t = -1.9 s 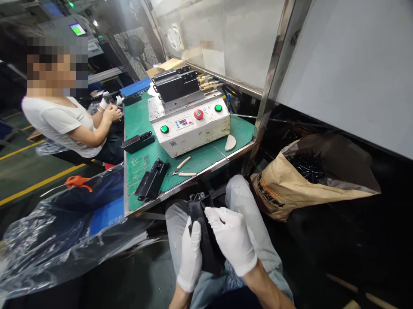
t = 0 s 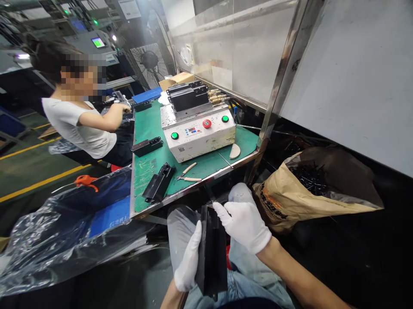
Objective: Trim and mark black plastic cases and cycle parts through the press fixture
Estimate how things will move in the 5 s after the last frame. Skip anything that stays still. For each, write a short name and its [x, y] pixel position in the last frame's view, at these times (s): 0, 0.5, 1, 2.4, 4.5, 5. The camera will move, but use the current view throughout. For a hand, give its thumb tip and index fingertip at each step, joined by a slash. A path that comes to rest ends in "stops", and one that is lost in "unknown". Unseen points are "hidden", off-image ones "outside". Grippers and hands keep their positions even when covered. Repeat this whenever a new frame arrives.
black plastic case: [212, 251] [213, 245] [213, 236] [201, 212] [210, 241] [198, 238]
trimming knife with pale handle: [214, 209] [216, 214] [214, 231] [219, 251] [225, 188] [205, 160]
left hand: [200, 220]/[206, 212] [203, 216]/[208, 209] [204, 212]/[212, 212] [186, 202]/[192, 197] [203, 230]/[207, 227] unknown
right hand: [216, 204]/[227, 218] [218, 214]/[216, 215] [217, 227]/[218, 231] [220, 245]/[218, 263] [226, 191]/[222, 187] [207, 155]/[211, 151]

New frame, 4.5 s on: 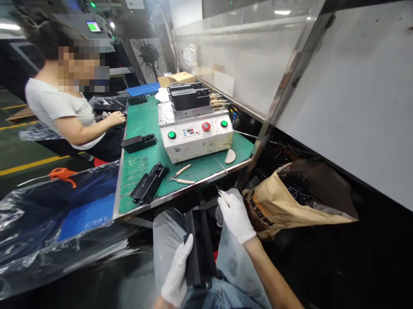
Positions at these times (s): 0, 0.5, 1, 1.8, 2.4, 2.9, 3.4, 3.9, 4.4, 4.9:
black plastic case: [199, 247] [188, 244] [176, 240] [188, 260] [198, 260] [198, 259] [195, 258] [185, 246] [172, 225] [169, 224]
trimming knife with pale handle: [219, 193] [202, 163] [207, 166] stops
blue marker pen: [233, 117] [233, 117] [239, 112] [209, 195] [205, 196] [203, 216] [201, 228] [204, 247] [186, 289] [200, 281]
right hand: [220, 196]/[216, 192] [202, 157]/[206, 154] [231, 109]/[237, 120] [198, 185]/[204, 199] [194, 190]/[197, 200] [191, 210]/[192, 223] [188, 225]/[193, 238] [196, 241]/[183, 244] [184, 281]/[170, 277] [197, 271]/[185, 269]

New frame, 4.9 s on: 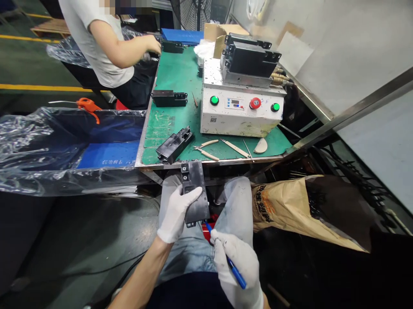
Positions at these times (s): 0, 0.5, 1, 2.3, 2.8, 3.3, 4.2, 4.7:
black plastic case: [195, 192] [166, 186] [164, 187] [167, 220] [176, 223] [187, 228] [174, 111] [170, 100]
black plastic case: [175, 145] [175, 145] [175, 145] [175, 145] [175, 145] [175, 145] [175, 145] [183, 135]
blue marker pen: [226, 256] [225, 255] [202, 254] [247, 186] [257, 184] [266, 193] [245, 172] [234, 161]
left hand: [202, 186]/[199, 184] [169, 179]/[182, 171] [168, 180]/[176, 176] [190, 209]/[203, 219] unknown
right hand: [221, 245]/[212, 240] [218, 241]/[209, 235] [194, 244]/[186, 237] [242, 178]/[233, 183] [251, 177]/[239, 181] [263, 185]/[252, 188] unknown

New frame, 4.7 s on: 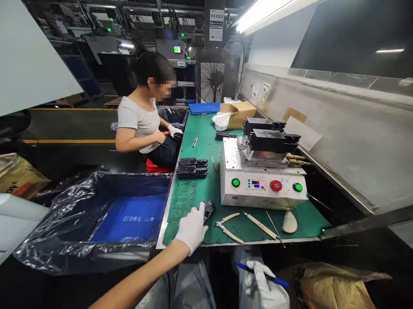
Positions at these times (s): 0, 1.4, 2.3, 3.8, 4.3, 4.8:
black plastic case: [203, 215] [179, 234] [154, 270] hidden hidden outside
blue marker pen: [263, 276] outside outside [308, 297] [309, 291] outside
left hand: [207, 228]/[203, 207] [182, 216]/[183, 207] [170, 254]/[164, 248] unknown
right hand: [253, 259]/[244, 266] outside outside [291, 286]/[270, 287] [294, 280]/[270, 277] outside

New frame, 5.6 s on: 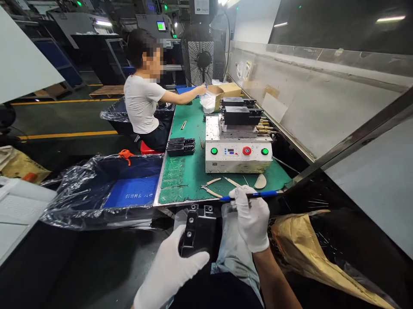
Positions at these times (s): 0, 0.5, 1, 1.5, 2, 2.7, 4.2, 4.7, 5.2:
black plastic case: [197, 240] [200, 236] [203, 239] [203, 239] [200, 238] [192, 242] [185, 156] stops
blue marker pen: [248, 196] [245, 198] [224, 198] [231, 197] [217, 211] [209, 215] [289, 146] [277, 151] hidden
left hand: [203, 250]/[199, 232] [204, 249]/[200, 231] [203, 251]/[201, 239] [202, 250]/[200, 242] [204, 244]/[200, 236] [202, 229]/[194, 230] [182, 178]/[179, 174] [200, 144]/[197, 145] [242, 105]/[236, 103]
right hand: [236, 190]/[229, 198] [234, 192]/[227, 202] [212, 195]/[208, 202] [218, 193]/[213, 199] [205, 207]/[201, 215] [197, 214]/[194, 218] [284, 146]/[282, 148] [275, 153]/[273, 156] [247, 119]/[250, 105]

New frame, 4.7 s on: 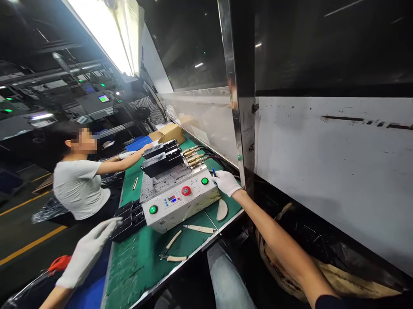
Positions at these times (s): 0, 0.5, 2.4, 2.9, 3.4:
left hand: [115, 221]/[121, 219] [160, 151]/[155, 150] outside outside unknown
right hand: [213, 177]/[214, 179] [162, 166]/[159, 152] unknown

